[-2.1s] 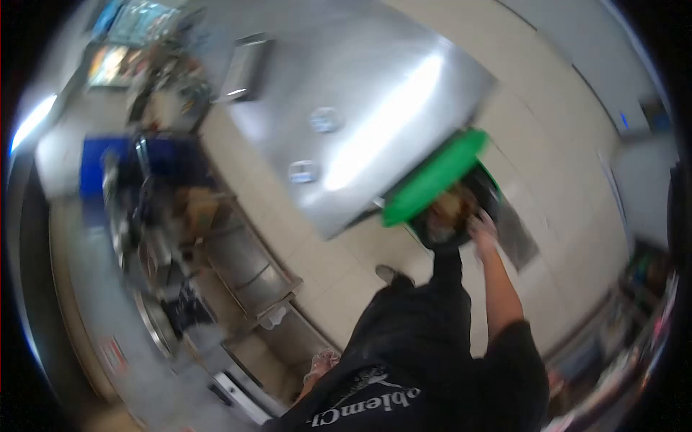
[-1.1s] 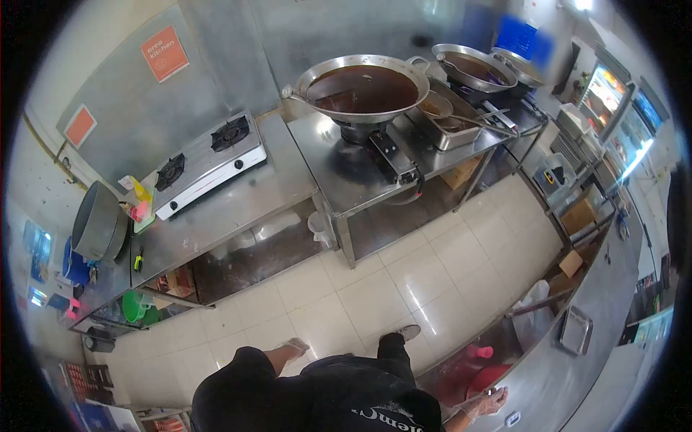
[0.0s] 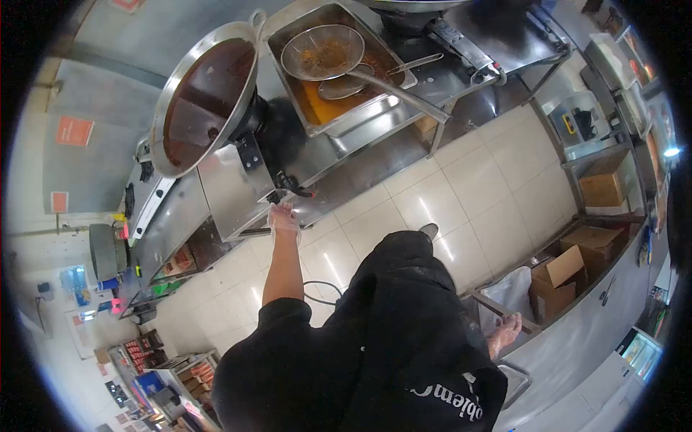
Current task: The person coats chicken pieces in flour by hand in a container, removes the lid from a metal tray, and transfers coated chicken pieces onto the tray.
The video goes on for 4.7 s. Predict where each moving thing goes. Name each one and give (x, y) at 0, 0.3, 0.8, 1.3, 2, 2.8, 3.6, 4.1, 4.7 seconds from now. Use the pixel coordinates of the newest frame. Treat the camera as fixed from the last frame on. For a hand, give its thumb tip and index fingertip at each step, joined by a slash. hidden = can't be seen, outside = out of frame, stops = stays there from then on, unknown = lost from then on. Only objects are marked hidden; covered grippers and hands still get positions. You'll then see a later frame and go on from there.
black gas burner knob: (275, 199) (279, 194) (291, 185) (325, 166) hidden hidden hidden hidden hidden
pile of floured chicken pieces: hidden hidden hidden hidden (616, 72) (616, 72) (606, 69) stops
left hand: (271, 204)/(279, 205) (269, 202)/(277, 204) (267, 205)/(279, 201) (421, 203)/(419, 213) (601, 113)/(595, 109) (615, 58)/(613, 52) (615, 54)/(604, 50) (613, 54)/(599, 49) (609, 55)/(598, 51)
right hand: (515, 316)/(519, 313) (539, 279)/(542, 277) (553, 247)/(554, 248) (583, 227)/(581, 229) (629, 182)/(628, 182) (628, 67)/(628, 65) (612, 59)/(616, 68) (612, 63)/(617, 76) (612, 68)/(615, 77)

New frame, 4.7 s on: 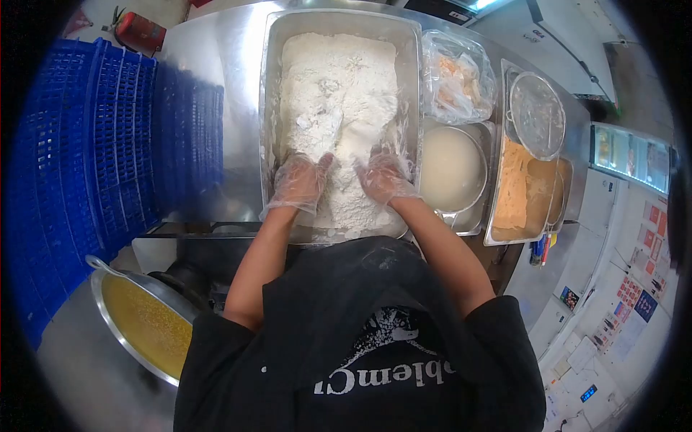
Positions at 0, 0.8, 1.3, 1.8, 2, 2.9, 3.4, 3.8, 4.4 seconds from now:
pile of floured chicken pieces: (341, 167) (339, 138) (335, 140) (334, 124) (333, 123) (335, 119) (333, 120) (335, 134) (339, 111)
left hand: (331, 160)/(305, 169) (331, 149)/(311, 153) (320, 174)/(325, 173) (303, 137)/(295, 138) (293, 110)/(303, 116) (320, 143)/(311, 156) (323, 184)/(310, 194) (332, 172)/(320, 167) (342, 132)/(320, 145)
right hand: (358, 165)/(374, 149) (369, 154)/(379, 145) (350, 175)/(358, 156) (370, 93)/(379, 73) (365, 94)/(366, 84) (336, 160)/(358, 144) (347, 187)/(376, 175) (372, 148)/(380, 145) (345, 138)/(368, 120)

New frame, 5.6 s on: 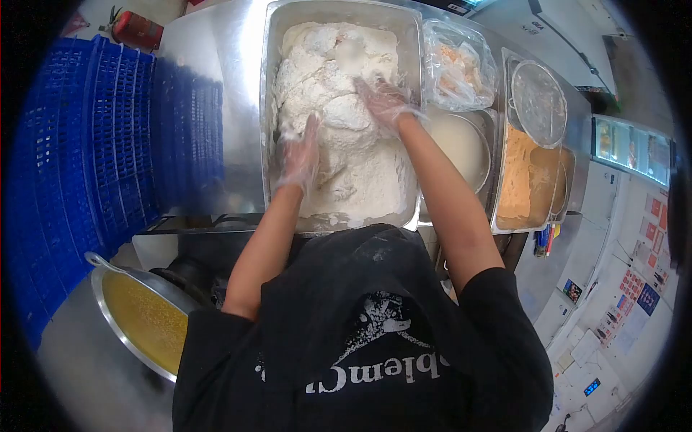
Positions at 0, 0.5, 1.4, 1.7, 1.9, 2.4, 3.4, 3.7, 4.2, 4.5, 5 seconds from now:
pile of floured chicken pieces: (331, 92) (340, 90) (342, 70) (345, 71) (348, 87) (341, 93) (343, 87) (346, 71) (342, 61) (339, 76) (344, 78)
left hand: (315, 120)/(291, 141) (331, 96)/(316, 116) (325, 50)/(283, 66) (336, 36)/(310, 56) (332, 47)/(314, 76) (333, 90)/(314, 113) (324, 55)/(312, 78) (332, 87)/(308, 109) (318, 76)/(305, 99) (325, 114)/(310, 133) (335, 126)/(305, 130)
right hand: (363, 91)/(379, 78) (366, 99)/(386, 97) (358, 45)/(375, 49) (334, 57)/(364, 45) (353, 63)/(379, 62) (340, 105)/(364, 82) (373, 53)/(373, 70) (345, 107)/(369, 88) (356, 95)/(370, 83) (348, 138)/(367, 122) (355, 131)/(382, 112)

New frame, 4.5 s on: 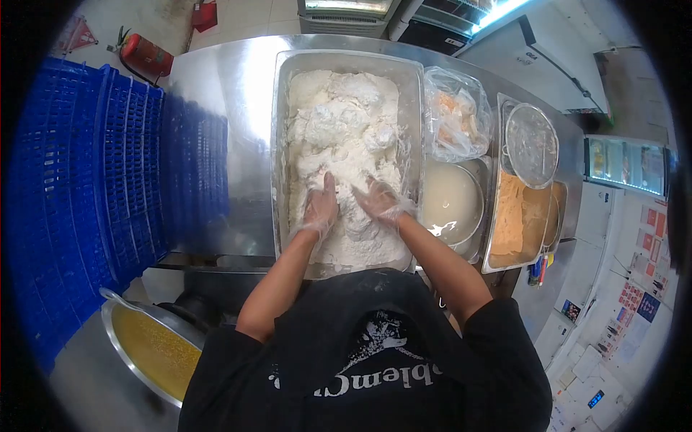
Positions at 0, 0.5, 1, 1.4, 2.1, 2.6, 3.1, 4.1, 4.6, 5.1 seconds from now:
pile of floured chicken pieces: (344, 130) (348, 133) (344, 139) (341, 143) (347, 142) (344, 135) (339, 123) (349, 127) (358, 125) (347, 130)
left hand: (331, 171)/(316, 185) (341, 183)/(312, 183) (344, 174)/(318, 184) (336, 220)/(308, 216) (329, 175)/(304, 179) (343, 171)/(330, 177) (319, 140)/(299, 163) (340, 108)/(305, 113) (346, 113)/(318, 128) (359, 164)/(333, 168)
right hand: (352, 191)/(369, 173) (358, 185)/(383, 164) (363, 172)/(373, 167) (366, 222)/(380, 210) (379, 159)/(395, 146) (350, 180)/(375, 168) (361, 106)/(385, 94) (357, 119)/(371, 99) (382, 124)/(393, 123) (350, 173)/(372, 153)

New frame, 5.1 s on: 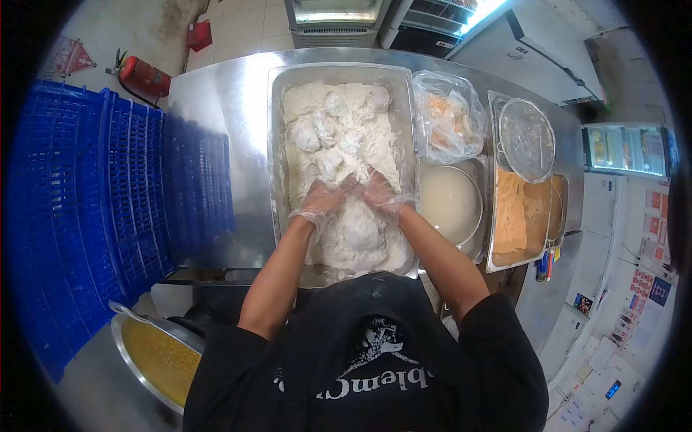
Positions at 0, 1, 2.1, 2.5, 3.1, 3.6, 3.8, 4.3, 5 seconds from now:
pile of floured chicken pieces: (341, 140) (343, 143) (344, 156) (336, 148) (346, 132) (341, 131) (341, 144) stops
left hand: (353, 173)/(330, 178) (320, 163)/(316, 173) (316, 189)/(321, 187) (317, 167)/(289, 174) (323, 157)/(312, 174) (332, 123)/(311, 147) (331, 144)/(321, 153) (330, 169)/(313, 191) (343, 184)/(307, 184)
right hand: (346, 182)/(367, 161) (382, 157)/(383, 163) (374, 164)/(387, 161) (349, 148)/(375, 130) (378, 135)/(380, 134) (334, 127)/(357, 108) (339, 147)/(362, 135) (353, 162)/(376, 145) (367, 177)/(377, 164)

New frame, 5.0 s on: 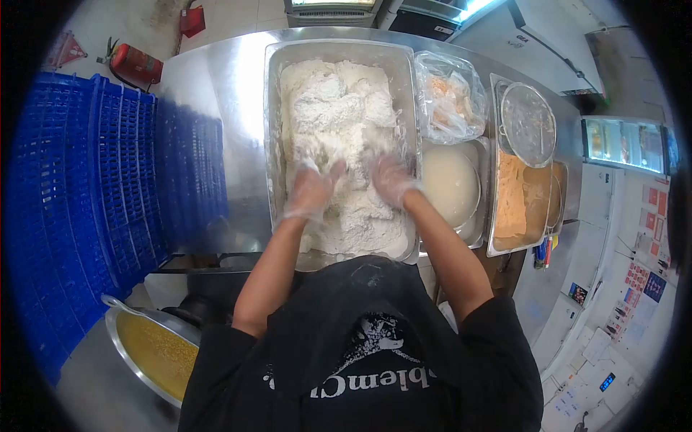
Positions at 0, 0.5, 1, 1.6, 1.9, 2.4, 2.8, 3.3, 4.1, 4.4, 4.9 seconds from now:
pile of floured chicken pieces: (337, 121) (335, 129) (337, 131) (341, 128) (338, 134) (337, 132) (338, 130) (334, 128) (340, 124) (342, 115) (341, 91)
left hand: (342, 162)/(304, 164) (338, 185)/(315, 204) (336, 180)/(299, 175) (357, 155)/(323, 167) (329, 177)/(300, 180) (344, 188)/(322, 203) (324, 187)/(302, 185) (348, 206)/(331, 218) (333, 140)/(311, 160) (328, 127)/(299, 126) (323, 86)/(295, 106)
right hand: (367, 157)/(377, 144) (359, 191)/(369, 186) (362, 172)/(386, 151) (352, 170)/(372, 159) (363, 173)/(382, 161) (352, 197)/(366, 190) (374, 180)/(377, 166) (358, 214)/(368, 215) (354, 157)/(366, 149) (376, 134)/(380, 119) (339, 91)/(365, 78)

